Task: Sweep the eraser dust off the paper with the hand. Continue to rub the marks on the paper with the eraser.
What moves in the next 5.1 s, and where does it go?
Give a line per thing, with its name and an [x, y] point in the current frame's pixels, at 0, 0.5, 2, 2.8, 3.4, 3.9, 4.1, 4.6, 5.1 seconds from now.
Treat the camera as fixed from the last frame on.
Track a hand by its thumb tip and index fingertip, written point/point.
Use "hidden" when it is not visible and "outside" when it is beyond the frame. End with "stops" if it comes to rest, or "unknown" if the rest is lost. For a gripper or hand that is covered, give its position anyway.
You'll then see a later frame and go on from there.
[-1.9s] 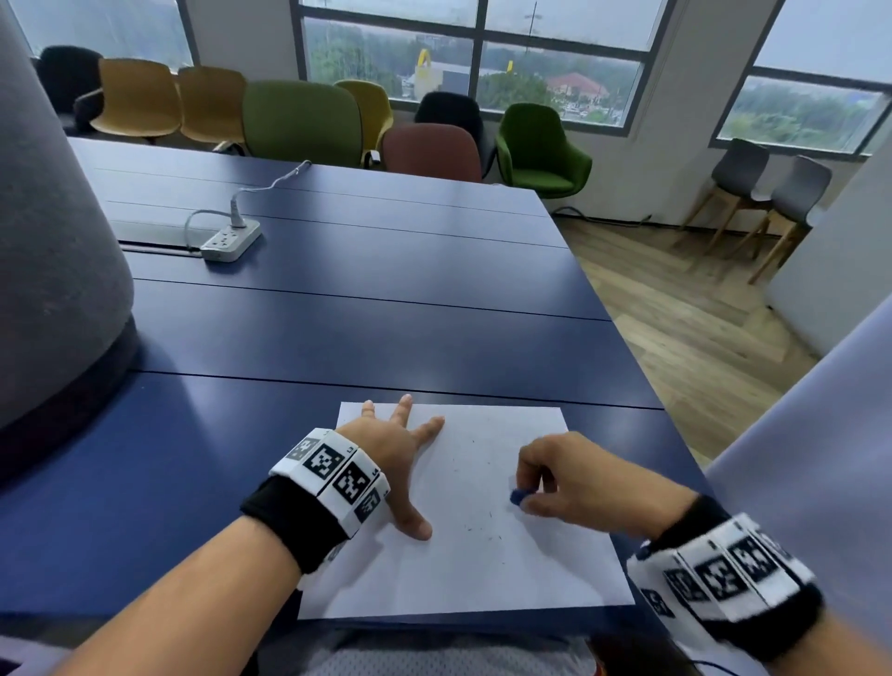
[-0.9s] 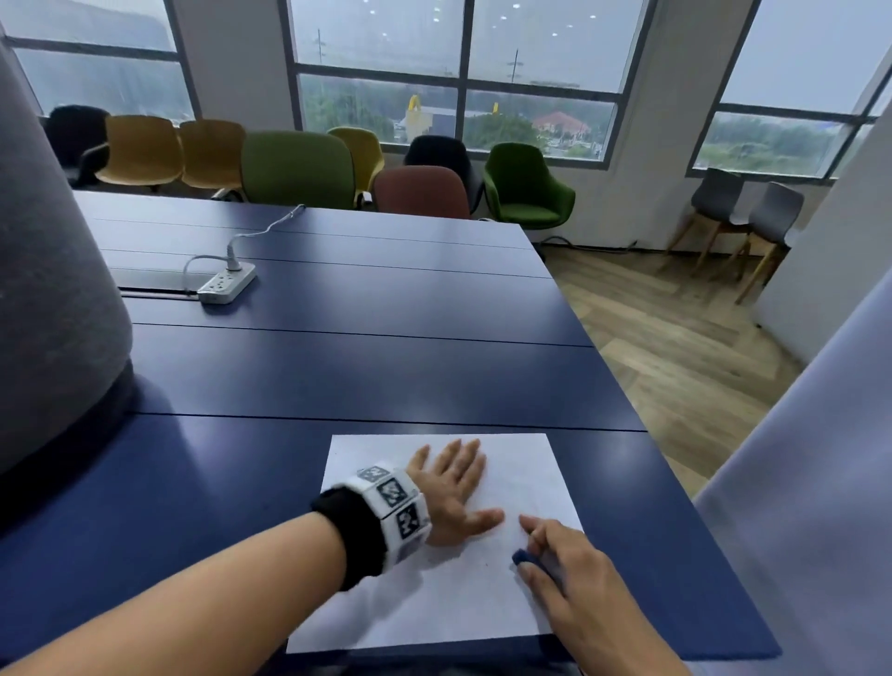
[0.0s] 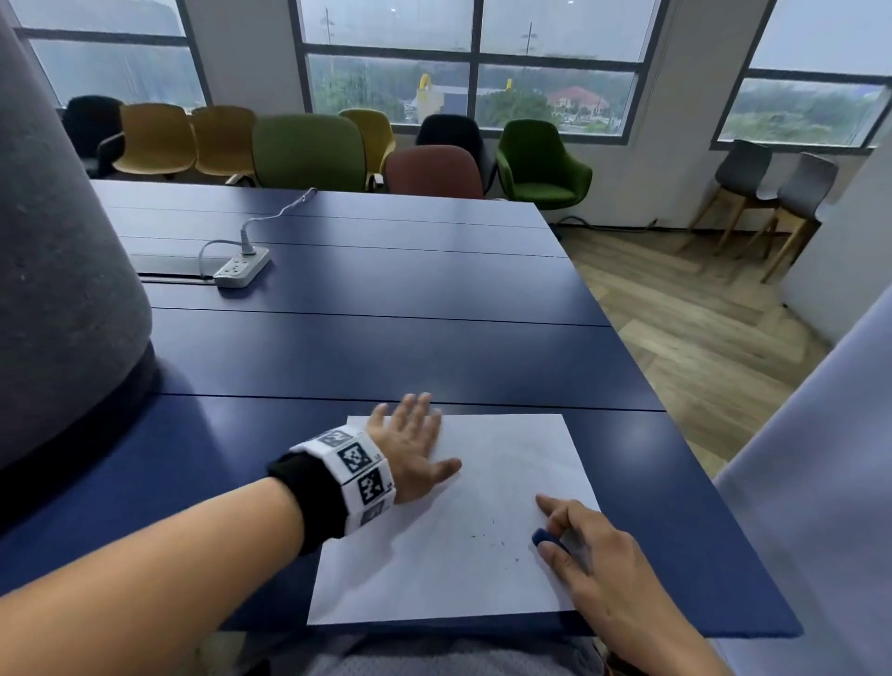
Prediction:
small blue eraser: [542, 537] [553, 523] [553, 532] [533, 469] [490, 500] [471, 472] [490, 543] [497, 500] [500, 430]
left hand: [456, 460]/[435, 408] [469, 512]/[448, 444] [449, 522]/[400, 454] [452, 552]/[474, 434] [455, 559]/[470, 442] [454, 559]/[464, 447] [454, 555]/[462, 436] [454, 558]/[465, 435] [451, 557]/[468, 427]
right hand: [536, 548]/[548, 550] [550, 529]/[558, 541] [548, 537]/[558, 548] [531, 478]/[548, 485] [495, 505]/[494, 499] [480, 478]/[474, 474] [497, 548]/[492, 545] [503, 502]/[499, 498] [505, 434]/[504, 430]

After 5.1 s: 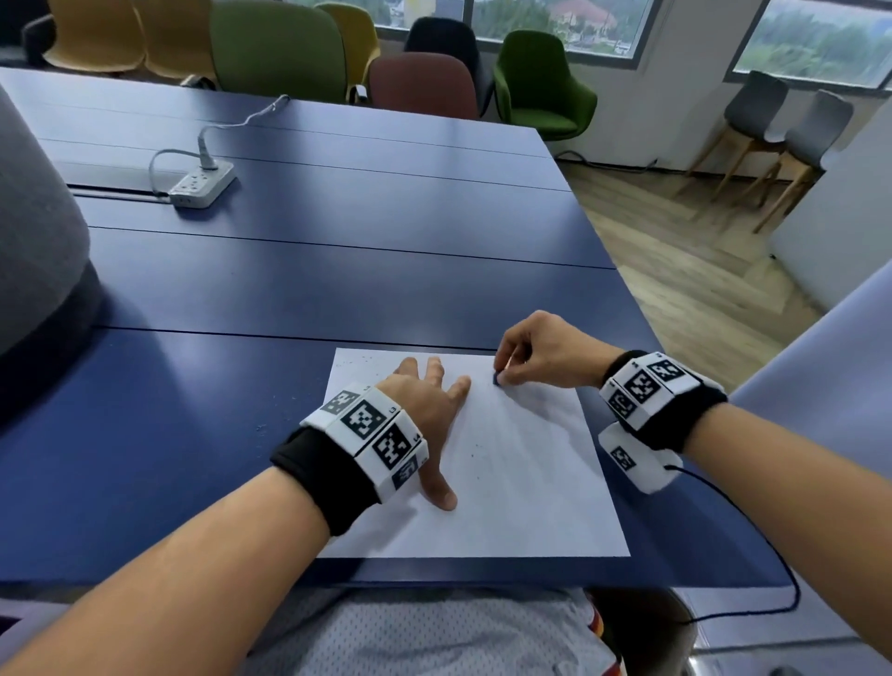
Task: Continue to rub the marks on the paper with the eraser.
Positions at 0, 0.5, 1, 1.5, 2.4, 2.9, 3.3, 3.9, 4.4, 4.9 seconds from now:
small blue eraser: [498, 378] [492, 407] [486, 417] [489, 468] [496, 414] [500, 380] [501, 380] [499, 380] [502, 443] [494, 430]
right hand: [502, 382]/[502, 378] [500, 407]/[495, 403] [490, 422]/[488, 418] [496, 468]/[487, 464] [507, 417]/[500, 412] [503, 384]/[502, 380] [505, 384]/[504, 380] [504, 381]/[502, 377] [512, 447]/[504, 441] [499, 435]/[494, 430]

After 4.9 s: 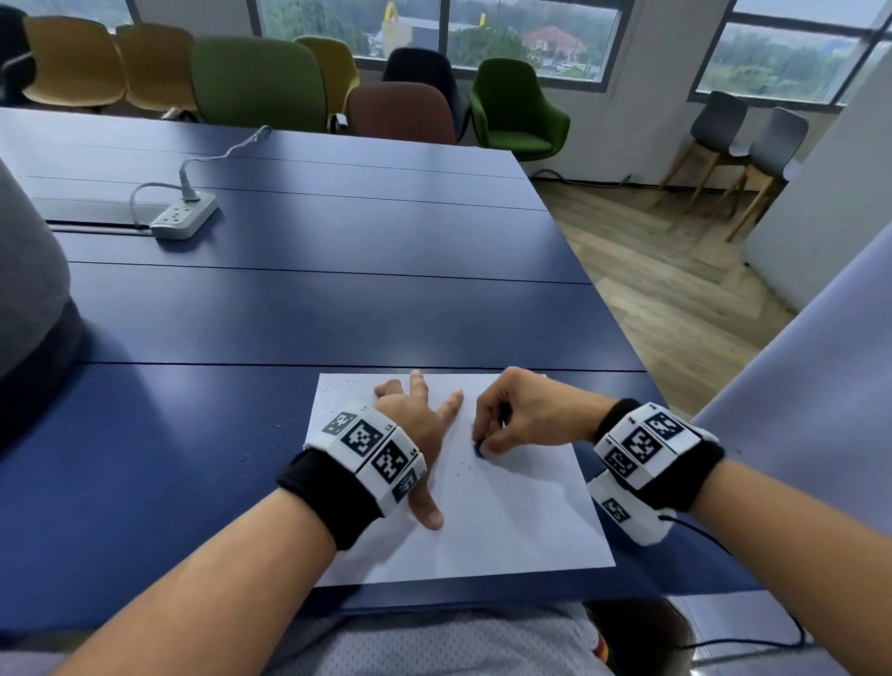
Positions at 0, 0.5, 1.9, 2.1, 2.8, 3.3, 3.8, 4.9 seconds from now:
small blue eraser: [479, 449] [502, 511] [477, 408] [483, 425] [488, 408] [482, 406] [484, 408] [495, 419]
right hand: [485, 454]/[479, 449] [508, 512]/[497, 506] [482, 412]/[477, 408] [491, 426]/[485, 423] [493, 408]/[490, 404] [485, 403]/[485, 400] [490, 412]/[486, 407] [500, 418]/[498, 414]

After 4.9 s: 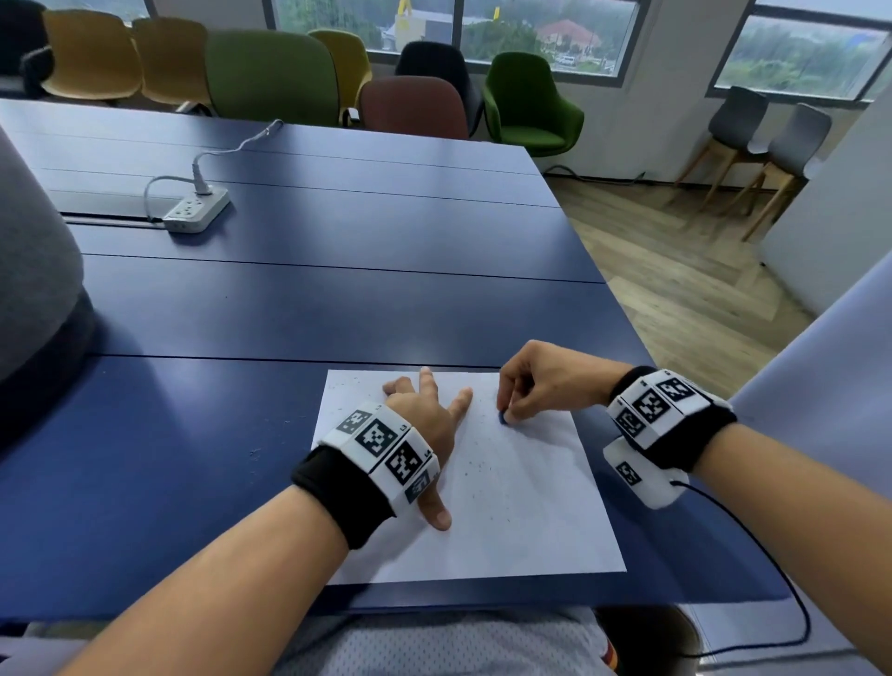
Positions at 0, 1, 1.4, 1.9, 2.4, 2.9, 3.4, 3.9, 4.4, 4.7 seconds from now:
small blue eraser: [503, 418] [488, 418] [496, 425] [490, 455] [503, 474] [497, 473] [489, 413] [505, 463] [500, 417] [505, 422]
right hand: [508, 417]/[507, 412] [494, 421]/[491, 415] [501, 430]/[497, 425] [498, 458]/[489, 453] [510, 478]/[501, 476] [507, 476]/[494, 470] [494, 417]/[489, 411] [513, 465]/[502, 457] [508, 420]/[504, 414] [514, 423]/[508, 417]

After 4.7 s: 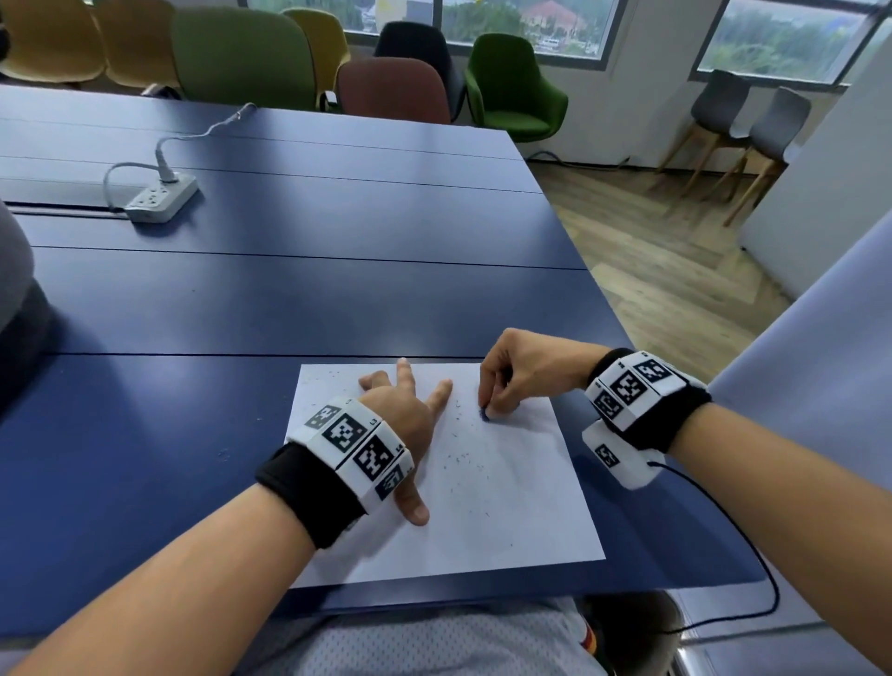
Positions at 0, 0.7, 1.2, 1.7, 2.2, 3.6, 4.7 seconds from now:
small blue eraser: [485, 414] [481, 428] [502, 495] [466, 411] [467, 425] [482, 412] [489, 402]
right hand: [494, 414]/[488, 409] [485, 434]/[480, 428] [510, 495]/[498, 492] [474, 414]/[466, 409] [471, 430]/[465, 423] [487, 412]/[487, 407] [491, 402]/[494, 397]

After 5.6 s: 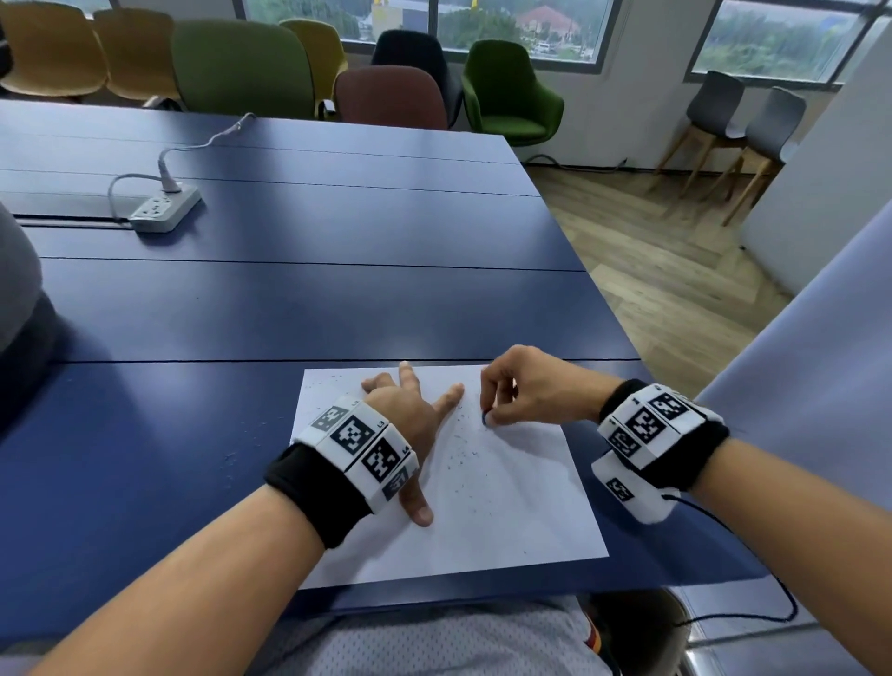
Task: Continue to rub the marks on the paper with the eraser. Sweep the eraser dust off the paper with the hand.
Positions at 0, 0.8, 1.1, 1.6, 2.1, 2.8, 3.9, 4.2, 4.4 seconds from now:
small blue eraser: [486, 420] [513, 494] [555, 497] [572, 516] stops
left hand: [427, 527]/[463, 376] [426, 528]/[459, 378] [421, 530]/[446, 382] [422, 472]/[421, 403] [524, 590]/[474, 491] [468, 486]/[386, 404] [518, 447]/[493, 386] [481, 418]/[437, 361] [551, 487]/[527, 414]
right hand: [489, 421]/[489, 418] [515, 493]/[513, 490] [555, 498]/[559, 506] [570, 519]/[569, 522] [576, 519]/[576, 524] [576, 514]/[579, 520] [573, 513]/[581, 526] [570, 517]/[579, 528] [580, 516]/[583, 523]

